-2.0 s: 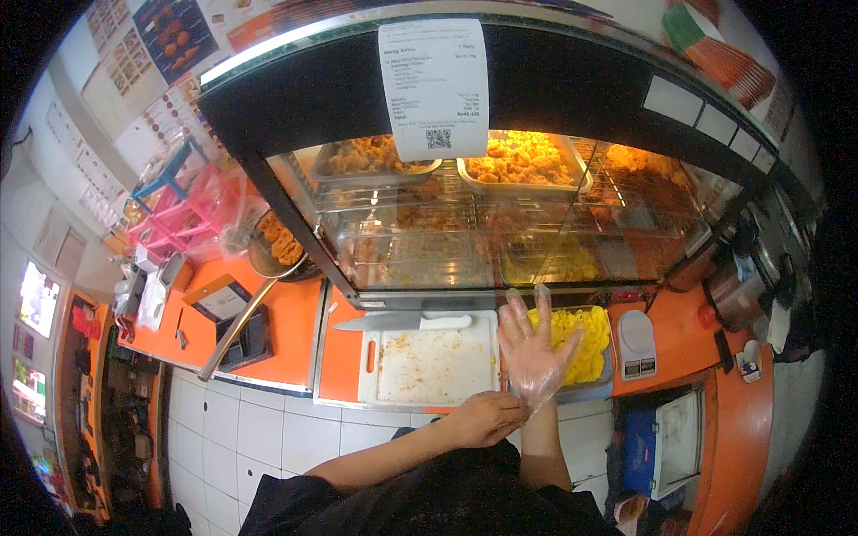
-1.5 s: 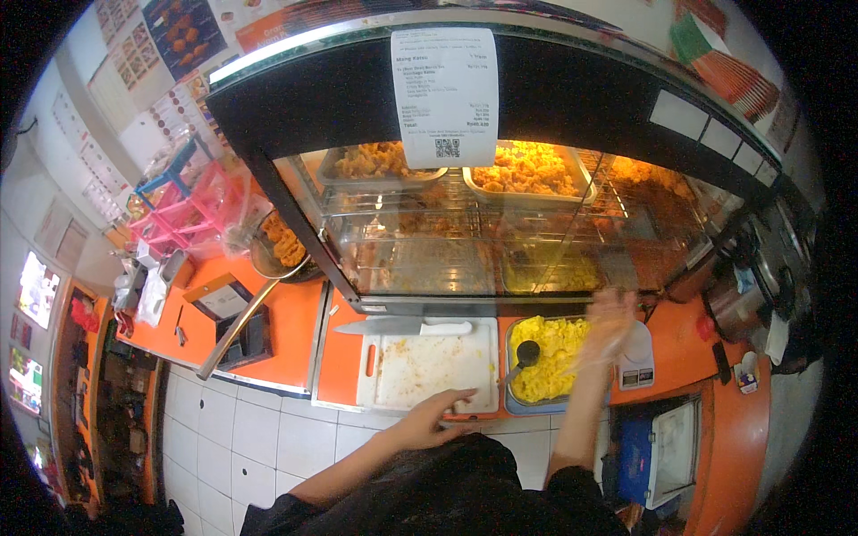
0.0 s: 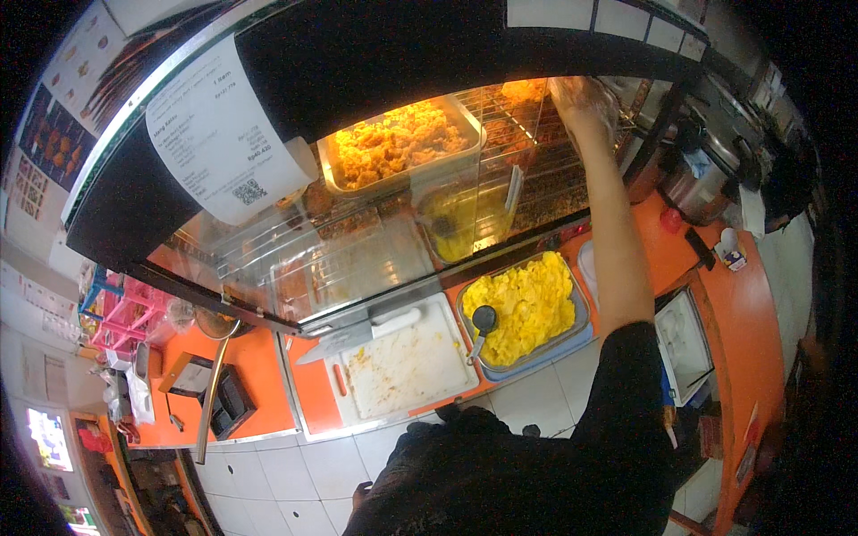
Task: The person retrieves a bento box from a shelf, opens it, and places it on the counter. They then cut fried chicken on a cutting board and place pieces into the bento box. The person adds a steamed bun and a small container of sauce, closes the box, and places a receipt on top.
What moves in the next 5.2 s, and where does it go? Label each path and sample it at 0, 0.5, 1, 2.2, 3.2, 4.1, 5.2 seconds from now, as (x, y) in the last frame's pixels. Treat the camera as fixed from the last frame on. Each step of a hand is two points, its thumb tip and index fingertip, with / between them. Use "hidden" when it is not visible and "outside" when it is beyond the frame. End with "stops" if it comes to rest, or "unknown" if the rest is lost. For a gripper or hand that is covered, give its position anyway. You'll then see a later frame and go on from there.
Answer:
white-handled kitchen knife: (362, 334) (362, 334) (362, 334) (359, 335) (389, 372) stops
fried chicken cutlet: hidden hidden (560, 98) (377, 378) stops
left hand: (380, 487)/(372, 478) (392, 485)/(385, 481) (371, 478)/(364, 469) (363, 467)/(358, 462) (361, 350)/(357, 346) (362, 341)/(357, 342) (366, 341)/(358, 337)
right hand: (547, 78)/(562, 69) (551, 79)/(571, 70) (563, 100)/(585, 90) (398, 337)/(384, 324) (425, 371)/(420, 364) (415, 364)/(417, 357) (426, 364)/(428, 356)

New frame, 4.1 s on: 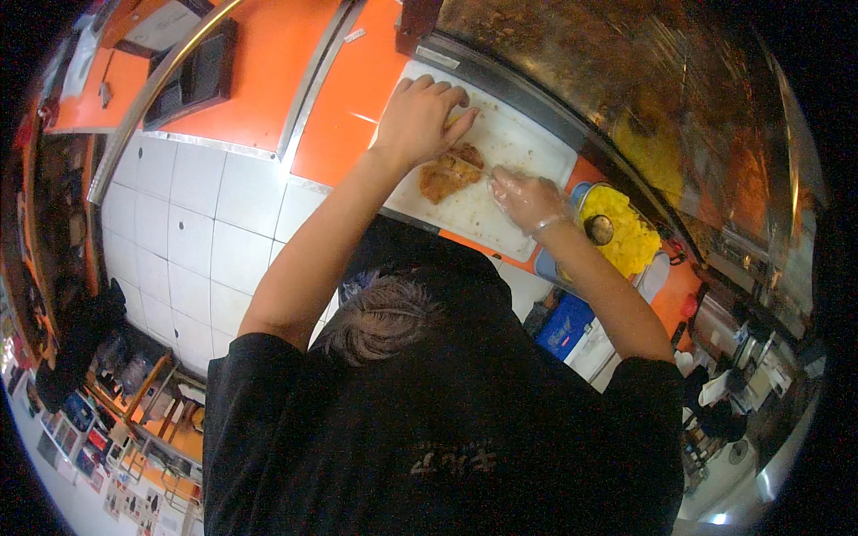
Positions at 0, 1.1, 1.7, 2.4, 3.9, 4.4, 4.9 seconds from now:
white-handled kitchen knife: (463, 162) (467, 167) (472, 155) (452, 184) (439, 194) (479, 121) (486, 112)
left hand: (471, 113)/(458, 105) (477, 118)/(466, 104) (474, 107)/(464, 97) (440, 135)/(435, 120) (434, 146)/(433, 133) (407, 210)/(402, 176) (426, 204)/(429, 178)
right hand: (492, 186)/(496, 178) (496, 192)/(502, 185) (496, 178)/(499, 174) (473, 203)/(477, 195) (462, 211)/(469, 205) (508, 163)/(519, 151) (446, 161)/(467, 126)

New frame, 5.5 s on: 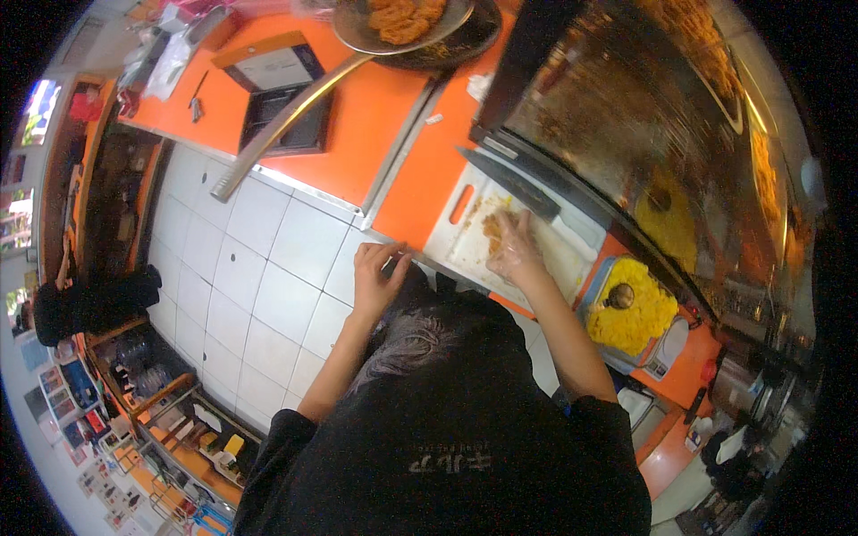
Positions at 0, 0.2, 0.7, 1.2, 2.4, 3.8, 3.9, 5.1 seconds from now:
fried chicken cutlet: (497, 232) (500, 233) (550, 246) (510, 221) (508, 221) (399, 165) (358, 158) (269, 107)
left hand: (407, 258)/(403, 245) (358, 239)/(352, 226) (278, 184)/(274, 174) (262, 165)/(261, 156) (260, 163)/(258, 155) (266, 162)/(260, 151) (268, 160)/(260, 148) (276, 159)/(263, 144)
right hand: (495, 259)/(498, 212) (497, 248)/(500, 227) (551, 247)/(565, 232) (514, 221)/(533, 216) (511, 221)/(523, 208) (404, 167)/(410, 155) (373, 158)/(376, 148) (285, 114)/(282, 102)

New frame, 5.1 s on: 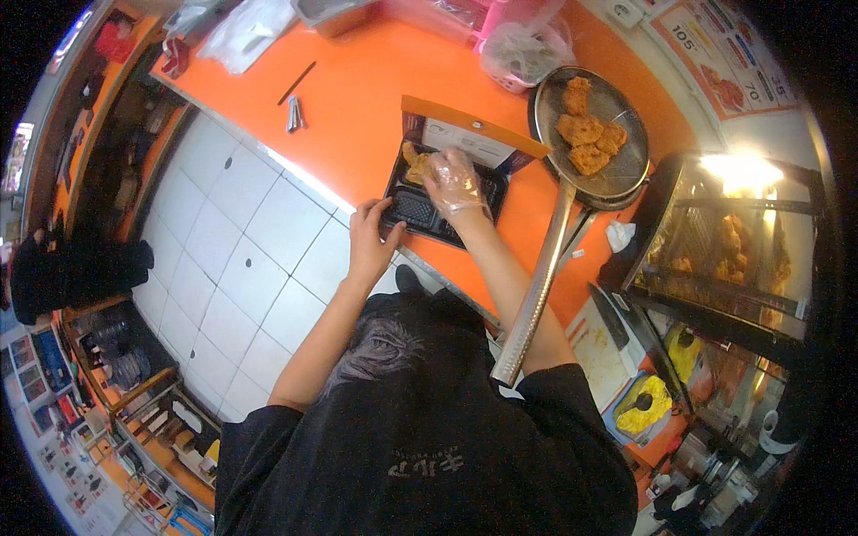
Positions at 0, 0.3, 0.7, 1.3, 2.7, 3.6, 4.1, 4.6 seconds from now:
sliding glass warmer door: hidden hidden hidden (728, 410) (728, 410) (726, 414) (716, 379) (716, 379)
left hand: (402, 227)/(388, 202) (400, 226)/(388, 202) (382, 227)/(371, 209) (386, 311)/(377, 309) (453, 341)/(443, 343) (447, 342)/(444, 350) (479, 343)/(475, 347) (496, 186)/(538, 205)
right hand: (427, 177)/(429, 161) (435, 181)/(434, 169) (468, 225)/(466, 208) (625, 373)/(630, 368) (666, 400)/(677, 396) (718, 427)/(717, 430) (705, 426)/(710, 423) (645, 428)/(650, 424)

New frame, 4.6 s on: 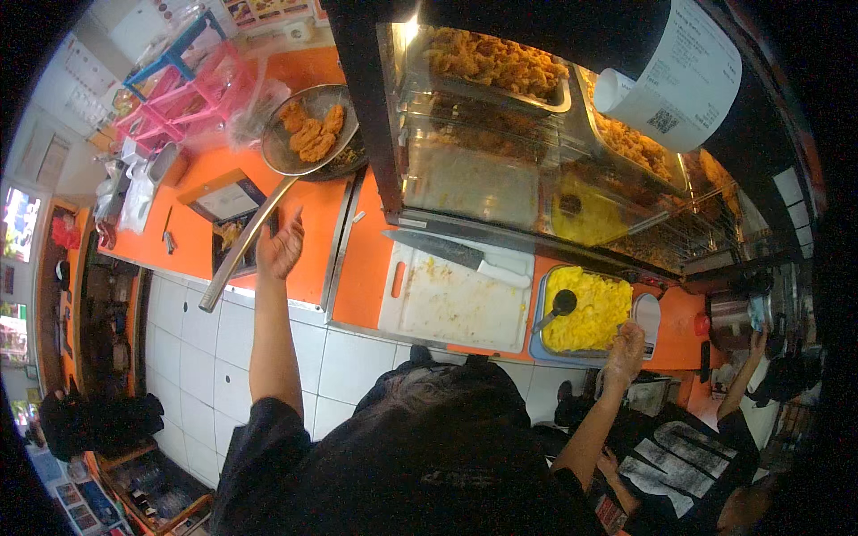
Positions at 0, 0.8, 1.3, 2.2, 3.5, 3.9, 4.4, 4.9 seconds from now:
long-handled wire strainer: (310, 131) (297, 123) (299, 282) (559, 325) (640, 334) (642, 337) stops
fried chicken piece: (292, 117) (269, 107) (272, 251) (657, 253) hidden hidden hidden hidden
fried chicken piece: (332, 119) (324, 105) (325, 262) (576, 333) (640, 276) hidden hidden hidden
fried chicken piece: (306, 135) (290, 130) (289, 286) (532, 317) (615, 323) (615, 326) (603, 289) (671, 216)
fried chicken piece: (319, 147) (313, 146) (317, 308) (527, 353) (611, 351) stops
left hand: (259, 216)/(295, 207) (293, 269)/(302, 246) (321, 464)/(311, 426) (409, 479)/(429, 442) (538, 467)/(547, 432) (537, 469)/(548, 435) (541, 466)/(552, 432) (543, 465)/(554, 433)
right hand: (621, 334)/(627, 325) (585, 353)/(587, 350) (393, 292)/(378, 266) (672, 266)/(675, 260) (664, 290)/(666, 279) (659, 259)/(660, 249) (631, 301)/(635, 285) (682, 237)/(682, 232)

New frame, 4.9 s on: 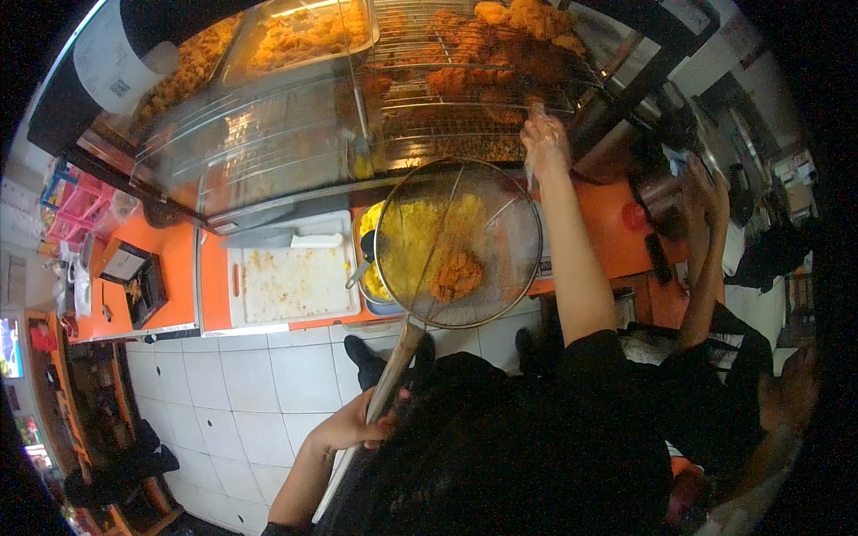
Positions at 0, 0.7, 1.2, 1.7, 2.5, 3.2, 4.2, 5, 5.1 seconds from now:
long-handled wire strainer: (459, 244) (477, 247) (469, 248) (521, 305) (495, 441) outside hidden hidden hidden
fried chicken piece: (456, 276) (462, 277) (466, 136) (455, 120) hidden hidden hidden hidden hidden
sliding glass warmer door: (282, 131) (282, 131) (282, 131) (282, 131) (282, 131) (282, 131) (282, 131) (298, 128) (298, 115)
left hand: (394, 436)/(407, 395) (394, 435)/(407, 397) (388, 414)/(400, 387) (413, 432)/(422, 423) (598, 439)/(602, 415) (488, 525)/(507, 508) (432, 349)/(426, 316) (448, 282)/(424, 227) (448, 285)/(425, 229)
right hand: (539, 117)/(544, 115) (473, 284)/(461, 249) (460, 132)/(467, 132) (458, 124)/(469, 116) outside/(555, 512) outside (459, 202)/(477, 192) (384, 142)/(405, 111) (375, 148)/(382, 114)

